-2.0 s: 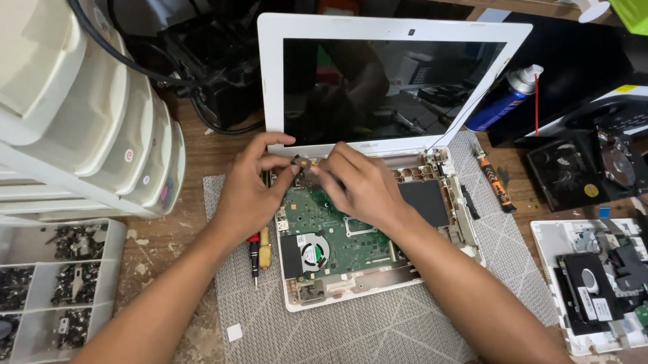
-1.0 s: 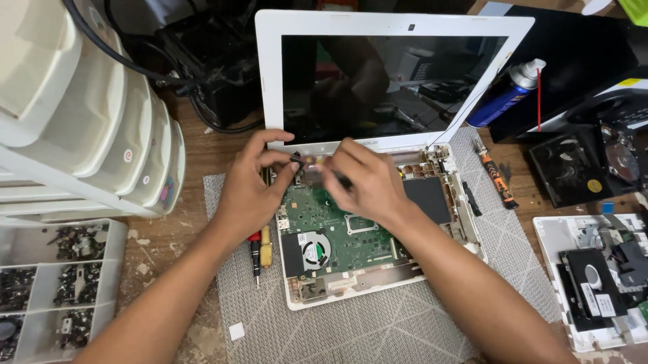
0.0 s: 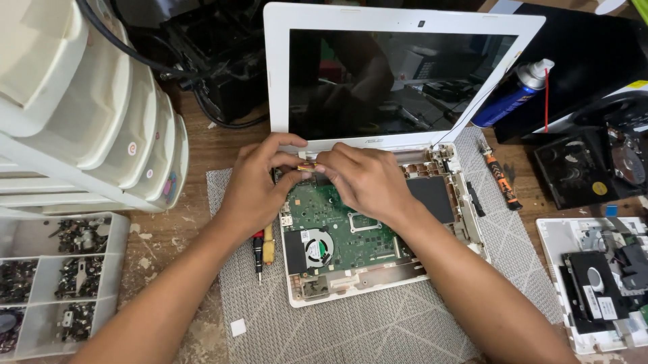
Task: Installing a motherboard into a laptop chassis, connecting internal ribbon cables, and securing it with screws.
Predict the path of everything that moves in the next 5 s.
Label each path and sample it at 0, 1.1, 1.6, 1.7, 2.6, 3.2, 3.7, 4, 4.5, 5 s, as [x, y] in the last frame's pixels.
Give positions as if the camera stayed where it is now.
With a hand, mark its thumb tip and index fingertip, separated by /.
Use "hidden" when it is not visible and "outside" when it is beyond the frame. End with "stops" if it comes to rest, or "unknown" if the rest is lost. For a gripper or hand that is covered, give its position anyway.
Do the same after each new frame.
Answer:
yellow utility knife: hidden hidden hidden hidden hidden hidden [363, 171] [390, 168] stops
display cable with copper-colored connector: [308, 166] [305, 173] [304, 177] [304, 175] [303, 176] [308, 180] stops
left hand: [306, 172]/[309, 144] [311, 188]/[308, 144] [310, 189]/[311, 145] [309, 188]/[309, 144] [299, 190]/[309, 143] [287, 186]/[309, 150] [301, 172]/[309, 161] [302, 165]/[307, 156] stops
right hand: [322, 162]/[320, 166] [318, 168]/[321, 176] [316, 172]/[320, 179] [318, 170]/[321, 177] [318, 171]/[323, 180] [322, 179]/[326, 183] [321, 180]/[330, 181] [313, 182]/[321, 188] [314, 188]/[325, 193] [308, 188]/[322, 191]

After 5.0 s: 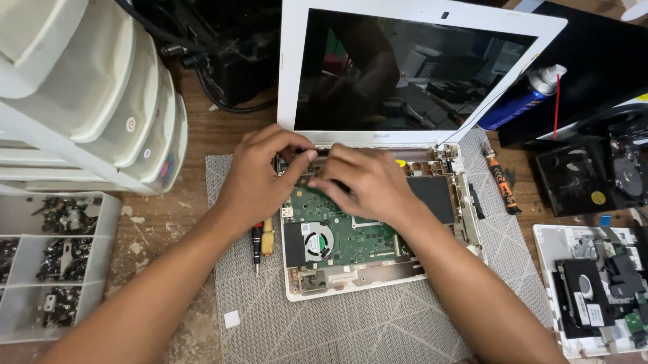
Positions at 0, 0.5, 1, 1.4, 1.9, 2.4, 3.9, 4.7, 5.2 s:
red and black screwdriver: [257, 234] [257, 234] [257, 234] [257, 234] [257, 234] [257, 234] [260, 209] stops
yellow utility knife: [399, 163] [408, 164] [410, 164] [401, 165] [410, 170] [456, 170] [504, 227] stops
left hand: [310, 155]/[314, 150] [310, 155]/[314, 151] [310, 156]/[313, 151] [310, 157]/[313, 152] [312, 159]/[315, 153] [327, 155]/[331, 151] unknown
right hand: [312, 181]/[325, 185] [320, 173]/[333, 180] [321, 169]/[337, 176] [317, 177]/[329, 181] [321, 168]/[332, 172] [450, 171]/[451, 168] [247, 226]/[247, 207] [249, 222]/[250, 199] [246, 224]/[248, 197]

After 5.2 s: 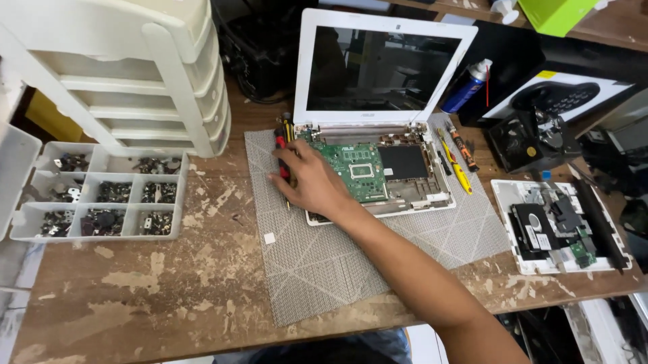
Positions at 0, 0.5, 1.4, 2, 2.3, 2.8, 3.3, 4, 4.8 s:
left hand: outside [267, 161]/[259, 178] [281, 165]/[281, 134] [286, 178]/[289, 156] [287, 181]/[289, 161] [286, 173]/[290, 163] [276, 172]/[280, 170] [258, 182]/[247, 191] [183, 195]/[178, 192]
right hand: [272, 177]/[272, 157] [266, 180]/[265, 158] [284, 159]/[286, 124] [292, 151]/[300, 116] [292, 151]/[298, 117] [288, 150]/[278, 135] [284, 156]/[273, 143] [279, 159]/[270, 147] [275, 161]/[267, 148]

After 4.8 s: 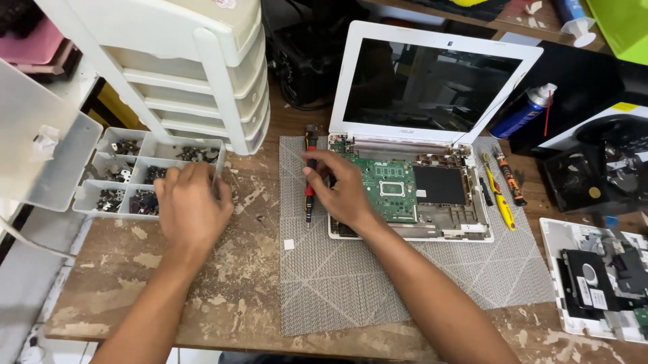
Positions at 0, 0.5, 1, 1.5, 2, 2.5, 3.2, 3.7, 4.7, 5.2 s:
red and black screwdriver: [311, 176] [311, 177] [313, 179] [311, 179] [327, 168] [348, 159] [407, 161] [401, 161] [390, 163] [382, 166]
left hand: [218, 188]/[214, 184] [217, 186]/[214, 183] [222, 194]/[221, 194] [220, 194]/[220, 193] [290, 186]/[293, 178] [330, 157]/[335, 154] [345, 185]/[350, 179] [347, 196]/[351, 188] [338, 185]/[350, 184] [340, 186]/[349, 186]
right hand: [308, 168]/[301, 154] [306, 169]/[301, 155] [308, 169]/[301, 155] [306, 171]/[299, 157] [326, 157]/[323, 141] [354, 147]/[367, 117] [404, 166]/[443, 126] [394, 170]/[431, 140] [375, 173]/[409, 146] [372, 178]/[390, 149]

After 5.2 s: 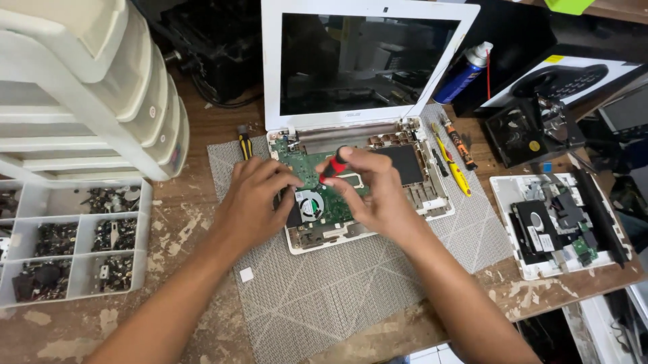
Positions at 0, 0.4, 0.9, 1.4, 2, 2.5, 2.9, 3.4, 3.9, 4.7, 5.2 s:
right hand: [323, 181]/[338, 148] [322, 182]/[342, 152] [332, 181]/[359, 150] [328, 180]/[361, 143] [332, 180]/[353, 142] [332, 181]/[345, 147] [338, 178]/[358, 142] [337, 179]/[356, 145] [332, 181]/[352, 147] [323, 192]/[354, 156] [323, 188]/[345, 153]

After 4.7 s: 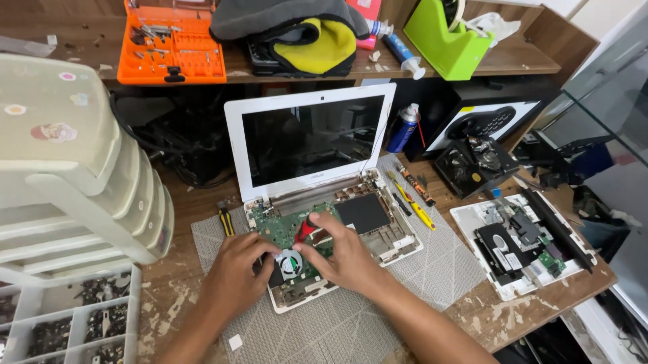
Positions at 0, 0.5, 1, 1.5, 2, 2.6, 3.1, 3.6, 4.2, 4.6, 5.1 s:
right hand: [294, 249]/[310, 216] [296, 245]/[307, 212] [295, 248]/[309, 216] [295, 249]/[310, 217] [303, 244]/[305, 222] [308, 240]/[315, 212] [306, 241]/[312, 216] [306, 237]/[320, 207] [305, 237]/[319, 208] [307, 238]/[321, 210] [306, 237]/[324, 207]

